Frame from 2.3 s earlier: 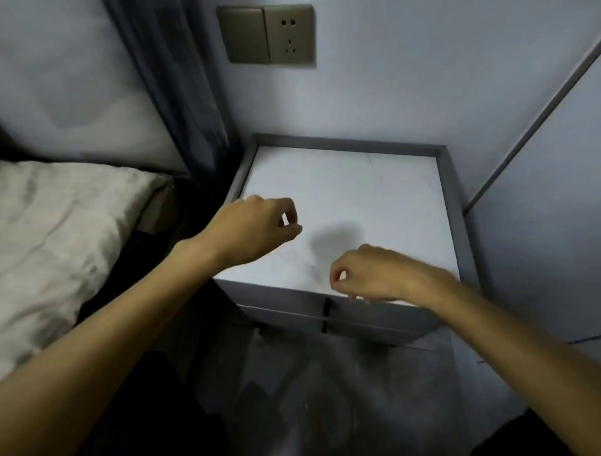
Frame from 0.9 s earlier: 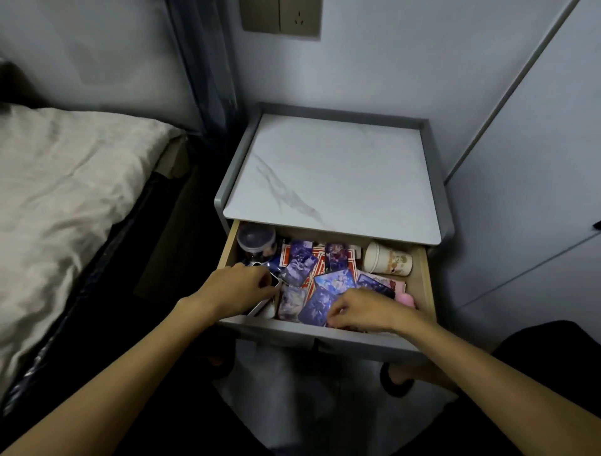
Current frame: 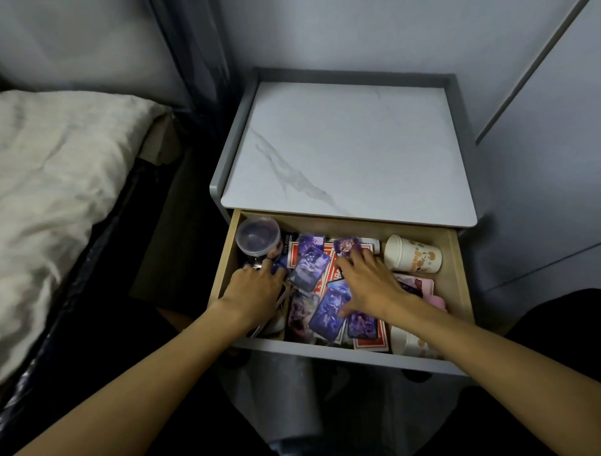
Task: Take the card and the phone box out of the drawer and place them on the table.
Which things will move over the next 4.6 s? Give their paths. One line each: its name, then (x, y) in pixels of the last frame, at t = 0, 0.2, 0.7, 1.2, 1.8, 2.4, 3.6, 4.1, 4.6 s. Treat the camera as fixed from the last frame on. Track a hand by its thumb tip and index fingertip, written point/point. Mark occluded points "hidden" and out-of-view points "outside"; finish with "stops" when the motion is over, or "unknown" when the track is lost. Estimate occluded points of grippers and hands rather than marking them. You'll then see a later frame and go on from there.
white box with black interior: hidden hidden (294, 325) (285, 316) (274, 323) (302, 298) (292, 260) (290, 179) (290, 157)
purple card with white figure: (310, 268) (310, 268) (313, 265) (311, 260) (308, 264) (311, 251) (303, 213) (283, 141) (305, 163)
blue-purple picture card: (329, 312) (330, 299) (356, 317) (359, 309) (357, 267) (354, 260) (354, 251) (366, 154) (376, 149)
light blue picture card: hidden hidden hidden hidden hidden (373, 278) (376, 271) (391, 174) (386, 177)
dark purple picture card: (362, 324) (362, 324) (366, 327) (370, 329) (347, 290) hidden (347, 274) (348, 175) (356, 179)
left hand: (280, 297)/(281, 266) (290, 307)/(292, 264) (301, 326)/(331, 298) (291, 333)/(326, 286) (292, 323)/(318, 301) (312, 275)/(309, 266) (300, 232)/(296, 232) (288, 158)/(288, 158) (283, 137)/(284, 146)
right hand: (338, 314)/(337, 257) (334, 304)/(335, 280) (360, 318)/(350, 285) (362, 314)/(355, 294) (360, 273)/(362, 269) (356, 261)/(364, 253) (360, 251)/(361, 235) (375, 161)/(378, 145) (386, 144)/(390, 156)

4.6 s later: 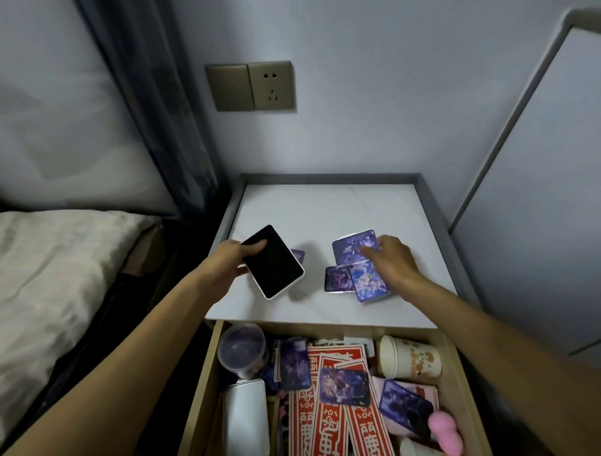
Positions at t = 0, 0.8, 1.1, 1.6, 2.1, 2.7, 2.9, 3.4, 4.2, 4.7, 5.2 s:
white box with black interior: (272, 261) (250, 238) (251, 242) stops
blue-purple picture card: (356, 247) (335, 235) stops
light blue picture card: (368, 280) (359, 290) stops
reddish picture card: hidden hidden hidden hidden hidden hidden hidden hidden (250, 363) (280, 366) (299, 271)
dark blue picture card: (406, 407) (406, 407) (406, 407) (406, 407) (386, 402) (331, 381) (334, 375) (336, 362) (297, 356) (322, 355) (391, 252)
dark magenta picture card: (344, 386) (344, 386) (344, 386) (344, 386) (344, 386) hidden hidden hidden (304, 383) (321, 388) (373, 269)
left hand: (264, 245)/(266, 251) (243, 219)/(249, 217) (242, 223)/(246, 216) (296, 414)/(310, 387) (262, 429)/(272, 396) (292, 429)/(304, 415) (288, 427)/(300, 413) (281, 447)/(297, 428) (252, 349)/(250, 339) (276, 355)/(267, 363) (292, 259)/(292, 263)
right hand: (364, 244)/(370, 255) (333, 245)/(350, 230) (335, 271)/(344, 247) (390, 425)/(376, 377) (396, 413)/(382, 382) (331, 401)/(322, 352) (337, 393)/(326, 346) (329, 378)/(327, 351) (292, 376)/(293, 353) (305, 367)/(303, 353) (383, 251)/(380, 247)

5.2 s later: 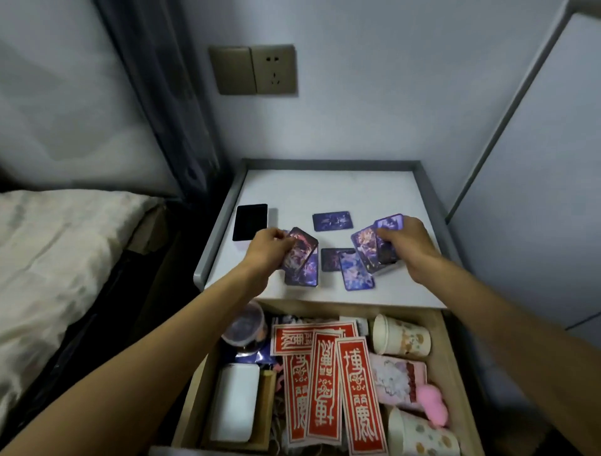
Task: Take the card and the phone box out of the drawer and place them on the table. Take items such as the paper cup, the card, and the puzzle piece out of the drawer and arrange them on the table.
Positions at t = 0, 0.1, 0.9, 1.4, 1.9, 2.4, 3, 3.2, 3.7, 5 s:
reddish picture card: (299, 249) (306, 236) (304, 202) (298, 210) stops
violet picture card: (302, 271) (308, 260) (311, 242) stops
dark blue picture card: (388, 233) (391, 223) (367, 208) stops
silver tin lid: (235, 402) (235, 402) (235, 402) (235, 402) (235, 402) (235, 402) (264, 381) (241, 350) (188, 298) (307, 190)
shallow wooden tray: (242, 410) (242, 410) (242, 410) (242, 410) (242, 410) (242, 410) (264, 388) (240, 361) (191, 313) (319, 194)
round clear plastic tub: (244, 325) (244, 325) (244, 325) (244, 325) (244, 325) (244, 325) (244, 325) (242, 326) (236, 328) (397, 186)
left hand: (292, 238)/(292, 242) (300, 223)/(299, 228) (297, 209)/(293, 194) (309, 280)/(314, 271) (250, 382)/(265, 344) (239, 372)/(252, 346) (249, 365)/(248, 354) (225, 333)/(229, 319) (156, 293)/(164, 295) (291, 192)/(296, 192)
right hand: (380, 232)/(377, 229) (384, 222)/(382, 223) (360, 213)/(378, 203) (358, 306)/(348, 300) (347, 367)/(332, 338) (271, 392)/(268, 366) (277, 347)/(269, 342) (282, 324)/(274, 324) (229, 357)/(243, 300) (384, 195)/(405, 166)

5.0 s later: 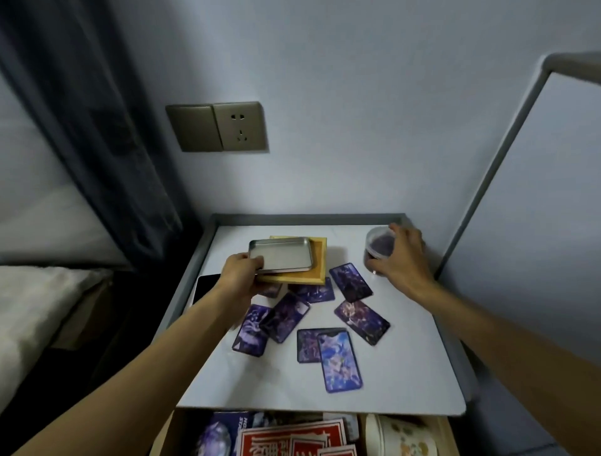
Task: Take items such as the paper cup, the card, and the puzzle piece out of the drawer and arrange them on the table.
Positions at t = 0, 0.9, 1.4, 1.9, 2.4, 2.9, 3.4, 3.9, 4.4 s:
silver tin lid: (280, 255) (211, 234) (223, 237) (229, 244) (227, 241) (225, 250) stops
shallow wooden tray: (293, 261) (269, 244) (272, 241) stops
printed paper cup: (401, 437) (401, 437) (401, 437) (401, 437) (401, 437) (382, 437) (398, 431) (416, 423) (368, 324)
printed paper cup: outside outside outside outside outside outside outside outside (293, 331)
left hand: (260, 262)/(266, 262) (198, 239)/(188, 232) (229, 240)/(218, 235) (225, 261)/(220, 261) (230, 261)/(221, 255) outside/(324, 445) outside outside (259, 353)/(267, 346)
right hand: (367, 261)/(387, 226) (283, 248)/(287, 239) (280, 252)/(285, 233) (270, 303)/(267, 276) (276, 292)/(275, 266) outside outside/(417, 443) outside (355, 332)/(376, 281)

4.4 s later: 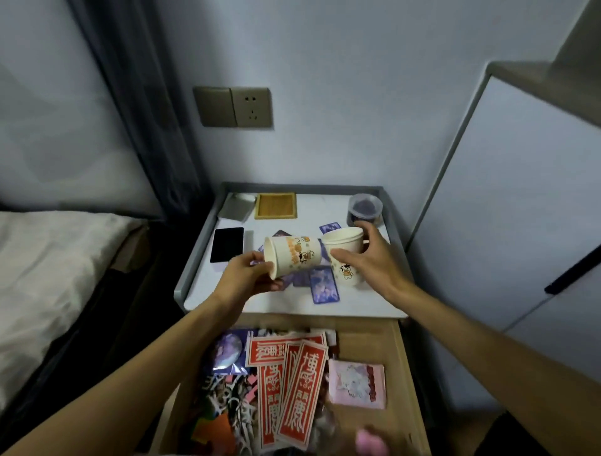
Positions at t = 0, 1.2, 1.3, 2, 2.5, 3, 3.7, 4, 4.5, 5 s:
shallow wooden tray: (276, 206) (276, 206) (277, 206) (290, 218) stops
printed paper cup: (345, 255) (346, 192) stops
printed paper cup: (292, 255) (273, 179) (281, 173) (244, 187) stops
red paper strips with white characters: (289, 387) (289, 387) (289, 387) (289, 387) (289, 387) (292, 384) (305, 388) (300, 387) (305, 386) (292, 372)
left hand: (268, 269)/(273, 266) (253, 203)/(250, 195) (267, 215)/(260, 201) (260, 229)/(254, 215) (256, 228)/(253, 212) (254, 371)/(255, 336) (274, 348)/(267, 336) (268, 387)/(260, 383) (286, 383)/(269, 367) (281, 366)/(280, 359)
right hand: (334, 251)/(351, 222) (266, 192)/(275, 172) (271, 180)/(283, 170) (245, 199)/(247, 177) (264, 208)/(260, 199) (299, 402)/(282, 341) (323, 374)/(321, 354) (325, 376)/(320, 354) (324, 375)/(321, 354) (310, 365)/(312, 346)

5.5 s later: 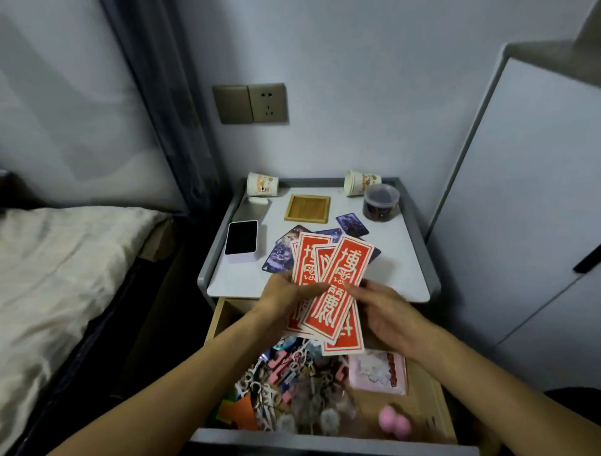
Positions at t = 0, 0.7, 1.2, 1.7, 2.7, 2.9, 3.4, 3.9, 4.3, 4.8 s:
light blue picture card: (339, 276) (335, 286) (317, 289) (317, 273) stops
dark blue picture card: (352, 225) (346, 223) (335, 228) stops
dark magenta picture card: (359, 249) (356, 251) (344, 256) stops
red paper strips with white characters: (331, 290) (391, 251) (385, 245) (392, 251) stops
pink makeup sponge: (394, 422) (394, 422) (394, 422) (394, 422) (377, 377) (347, 366) (342, 341) (320, 344) (315, 340) (325, 341)
pink tissue packet: (377, 371) (377, 371) (377, 371) (377, 371) (398, 355) (375, 372) (350, 356) (321, 340) (317, 328) (321, 320)
left hand: (328, 289)/(322, 283) (360, 257)/(358, 233) (345, 260)/(346, 238) (330, 283)/(335, 276) (377, 393)/(383, 368) (348, 381)/(343, 354) (287, 350)/(283, 312) (280, 335)/(285, 310) (282, 329)/(281, 308) (274, 322)/(274, 321)
right hand: (340, 290)/(337, 283) (387, 246)/(402, 221) (363, 257)/(374, 232) (357, 333)/(348, 317) (398, 357)/(376, 316) (376, 372)/(346, 355) (330, 353)/(332, 340) (311, 360)/(315, 337) (315, 348)/(315, 328) (325, 348)/(319, 330)

